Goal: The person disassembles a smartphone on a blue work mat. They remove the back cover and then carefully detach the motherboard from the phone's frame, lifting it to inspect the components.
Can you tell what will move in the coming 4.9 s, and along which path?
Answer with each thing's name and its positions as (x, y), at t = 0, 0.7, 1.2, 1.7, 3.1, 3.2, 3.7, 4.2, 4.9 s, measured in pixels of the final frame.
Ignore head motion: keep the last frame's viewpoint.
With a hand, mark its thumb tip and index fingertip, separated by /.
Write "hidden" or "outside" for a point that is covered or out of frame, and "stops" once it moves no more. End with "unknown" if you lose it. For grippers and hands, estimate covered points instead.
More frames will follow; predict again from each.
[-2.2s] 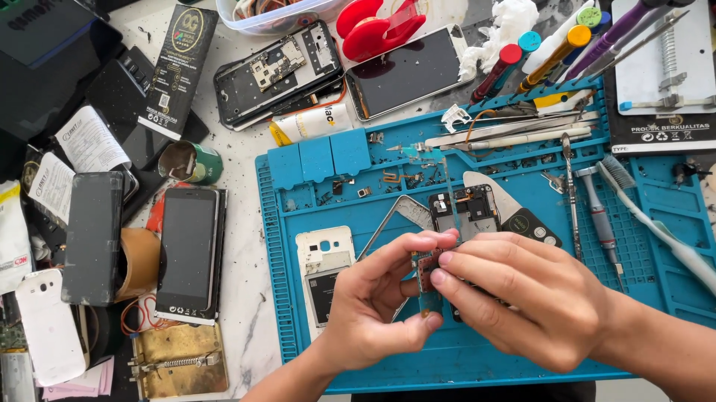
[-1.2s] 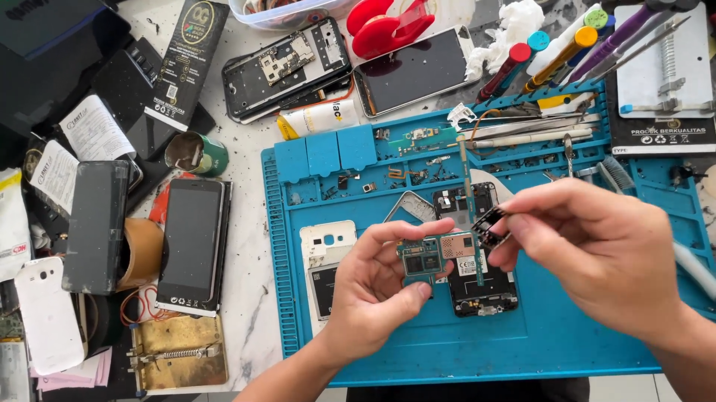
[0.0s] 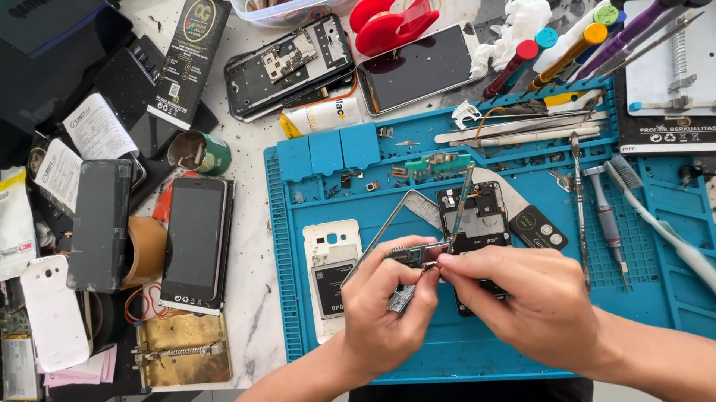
teal phone motherboard with long arm: (414, 260) (406, 243) (366, 247) (452, 219) (483, 234) (483, 233) (486, 228) (489, 225) (493, 206)
small metal shield cover: (432, 264) (454, 231) (427, 135) stops
left hand: (433, 274)/(424, 284) (428, 273)/(420, 249) (385, 260)/(333, 222) (462, 248)/(448, 192) (495, 287)/(454, 198) (494, 285)/(452, 198) (482, 278)/(452, 234) (481, 276)/(474, 243) (473, 251)/(489, 218)
right hand: (451, 277)/(444, 264) (470, 239)/(465, 222) (461, 155)/(450, 105) (505, 209)/(479, 188) (526, 219)/(499, 212) (527, 221)/(502, 215) (537, 227)/(524, 218) (540, 229)/(525, 218) (541, 216)/(529, 198)

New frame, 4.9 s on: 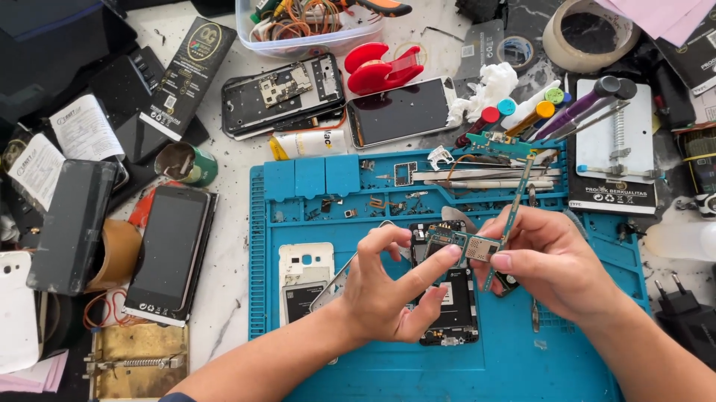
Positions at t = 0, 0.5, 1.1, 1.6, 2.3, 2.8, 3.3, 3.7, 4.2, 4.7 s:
teal phone motherboard with long arm: (456, 245) (448, 252) (448, 254) (444, 258) (459, 262) (458, 260) (458, 279) (454, 277) (450, 276) (449, 272)
left hand: (436, 284)/(451, 256) (436, 291)/(430, 292) (444, 297)/(419, 236) (447, 302)/(419, 241) (457, 301)/(449, 262) (452, 298)/(432, 243) (460, 315)/(437, 247) (459, 313)/(438, 252) (454, 310)/(434, 251) (451, 307)/(432, 245)
right hand: (496, 258)/(487, 241) (491, 255)/(481, 243) (502, 244)/(465, 232) (476, 248)/(454, 227) (471, 255)/(467, 238) (490, 260)/(498, 245) (488, 273)/(504, 254) (484, 271)/(502, 254) (481, 271)/(497, 252) (482, 267)/(497, 248)

